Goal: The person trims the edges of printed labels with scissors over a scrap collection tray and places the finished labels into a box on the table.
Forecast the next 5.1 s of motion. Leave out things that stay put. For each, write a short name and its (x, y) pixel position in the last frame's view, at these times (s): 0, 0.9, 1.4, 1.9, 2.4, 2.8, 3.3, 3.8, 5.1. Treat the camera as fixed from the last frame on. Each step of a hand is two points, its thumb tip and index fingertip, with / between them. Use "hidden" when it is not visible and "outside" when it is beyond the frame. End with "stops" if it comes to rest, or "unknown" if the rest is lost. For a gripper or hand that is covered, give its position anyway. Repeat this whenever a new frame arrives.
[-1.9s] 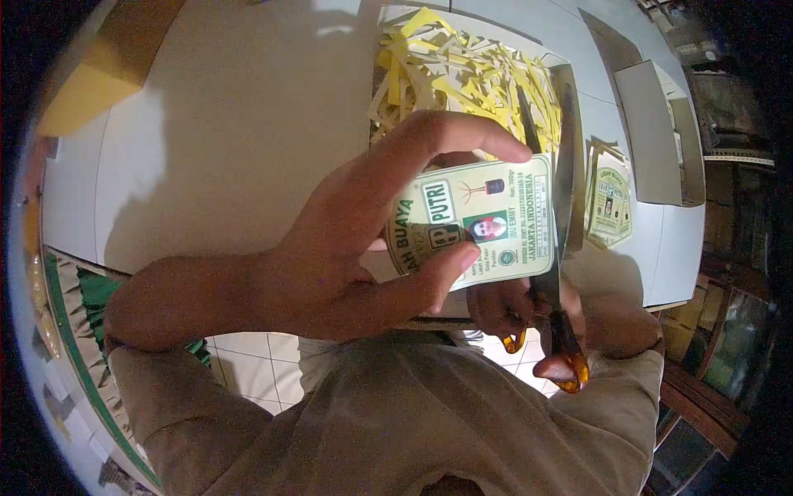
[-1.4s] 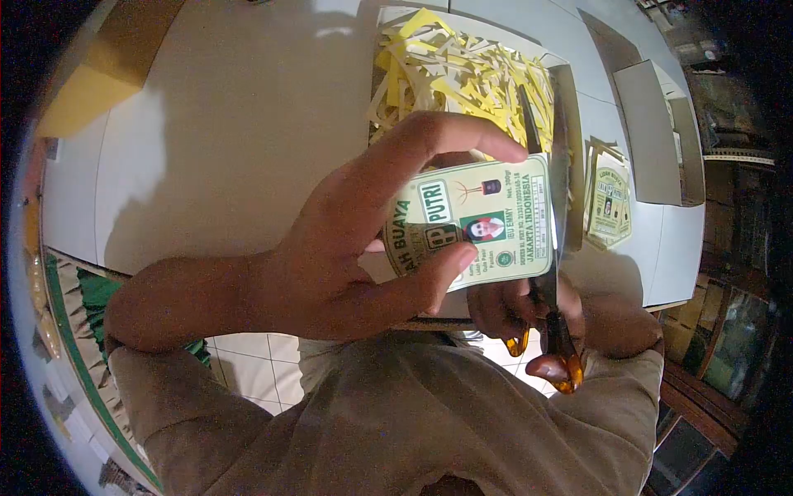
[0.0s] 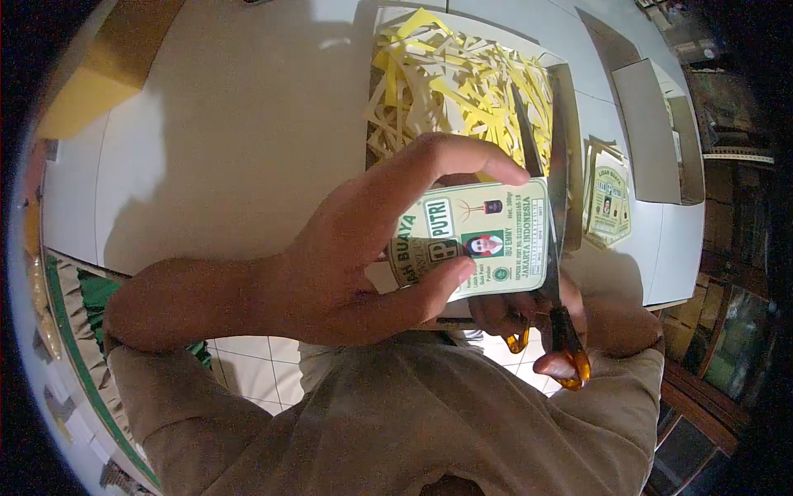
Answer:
scissors with amber handles: (551, 263) (549, 261) (546, 250) (542, 249) (540, 249) (530, 242) (501, 279) (544, 302) (639, 150)
green Lidah Buaya label: (468, 239) (457, 226) (446, 205) (438, 172) (434, 153) (430, 120) (708, 77) (690, 126) (671, 114)
left hand: (448, 266)/(500, 172) (444, 258)/(497, 176) (465, 250)/(486, 150) (459, 235)/(451, 64) (441, 160)/(423, 52) (426, 113)/(442, 31) unknown
right hand: (514, 375)/(482, 280) (518, 380)/(517, 317) (517, 374)/(521, 311) (520, 370)/(513, 306) (525, 367)/(529, 309) (523, 349)/(494, 290) (481, 349)/(485, 285) (552, 351)/(569, 277) (615, 209)/(635, 161)

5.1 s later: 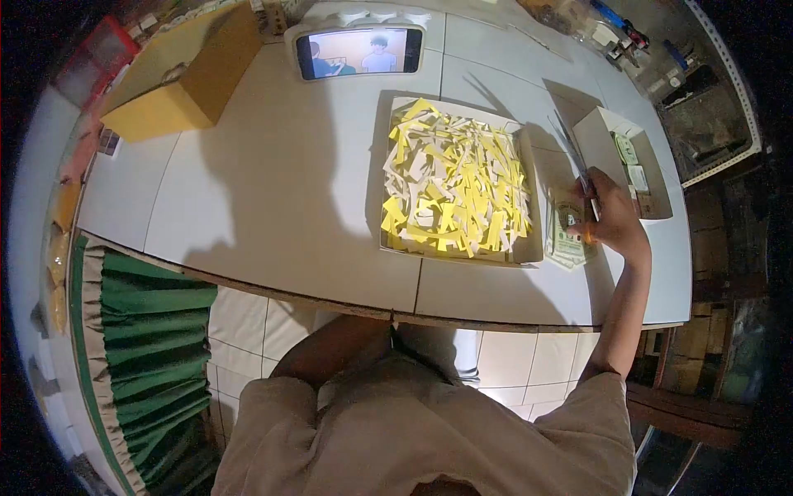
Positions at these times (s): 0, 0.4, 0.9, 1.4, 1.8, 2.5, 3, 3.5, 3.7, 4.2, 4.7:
scissors with amber handles: (585, 180) (582, 185) (593, 179) (642, 165) (578, 137) (511, 206) (510, 208) stops
green Lidah Buaya label: (569, 226) (569, 226) (571, 223) (581, 206) (496, 183) (441, 168) stops
left hand: (432, 322)/(439, 299) (436, 330)/(447, 305) (441, 373)/(459, 355) (488, 311)/(546, 262) (500, 212)/(520, 197) (448, 184)/(465, 157) (448, 190)/(466, 159) (444, 192)/(467, 157) stops
right hand: (573, 231)/(583, 189) (567, 233)/(579, 190) (584, 211)/(590, 188) (605, 200)/(612, 170) (541, 169)/(545, 148) (499, 294)/(492, 240) (492, 302)/(478, 242) (490, 303)/(468, 232) (489, 300)/(468, 227) stops

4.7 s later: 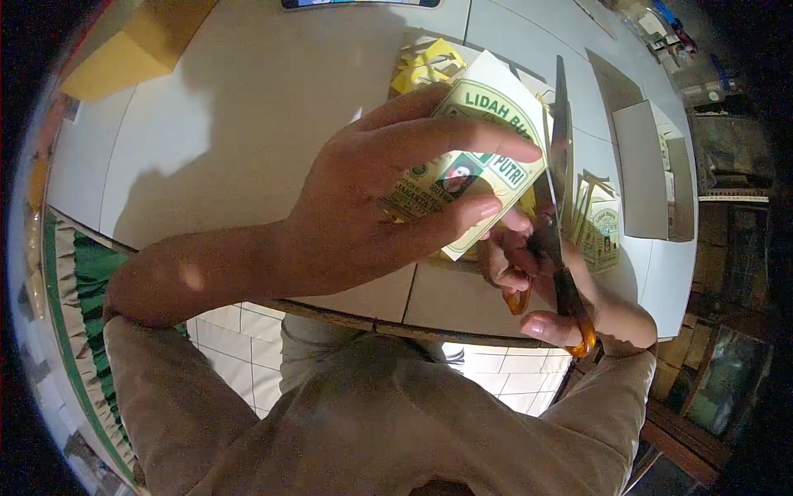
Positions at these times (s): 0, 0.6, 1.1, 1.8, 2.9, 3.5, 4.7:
green Lidah Buaya label: (467, 159) (466, 160) (464, 157) (464, 155) (469, 166) (471, 175) (476, 195)
left hand: (471, 200)/(518, 150) (466, 198)/(516, 156) (468, 195)/(515, 155) (474, 192)/(515, 154) (480, 203)/(517, 169) (480, 219)/(522, 189) (484, 233)/(530, 211)
right hand: (500, 342)/(492, 238) (503, 331)/(500, 257) (504, 323)/(507, 268) (502, 321)/(515, 278) (502, 328)/(515, 277) (504, 333)/(509, 269) (505, 341)/(497, 255)

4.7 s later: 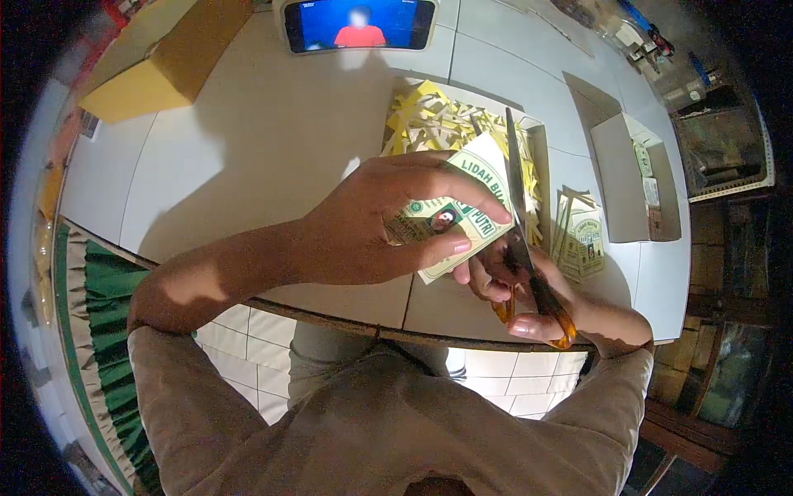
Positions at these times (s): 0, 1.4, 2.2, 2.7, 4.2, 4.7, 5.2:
green Lidah Buaya label: (451, 208) (452, 209) (447, 207) (444, 207) (437, 213) (433, 216) (431, 221)
left hand: (459, 238)/(494, 217) (455, 244)/(492, 221) (461, 241)/(493, 218) (459, 237)/(491, 221) (453, 246)/(475, 234) (452, 249)/(470, 239) (436, 257)/(465, 246)
right hand: (492, 336)/(477, 260) (494, 330)/(485, 266) (494, 327)/(492, 279) (493, 325)/(497, 280) (499, 324)/(491, 274) (494, 322)/(487, 279) (496, 328)/(490, 289)

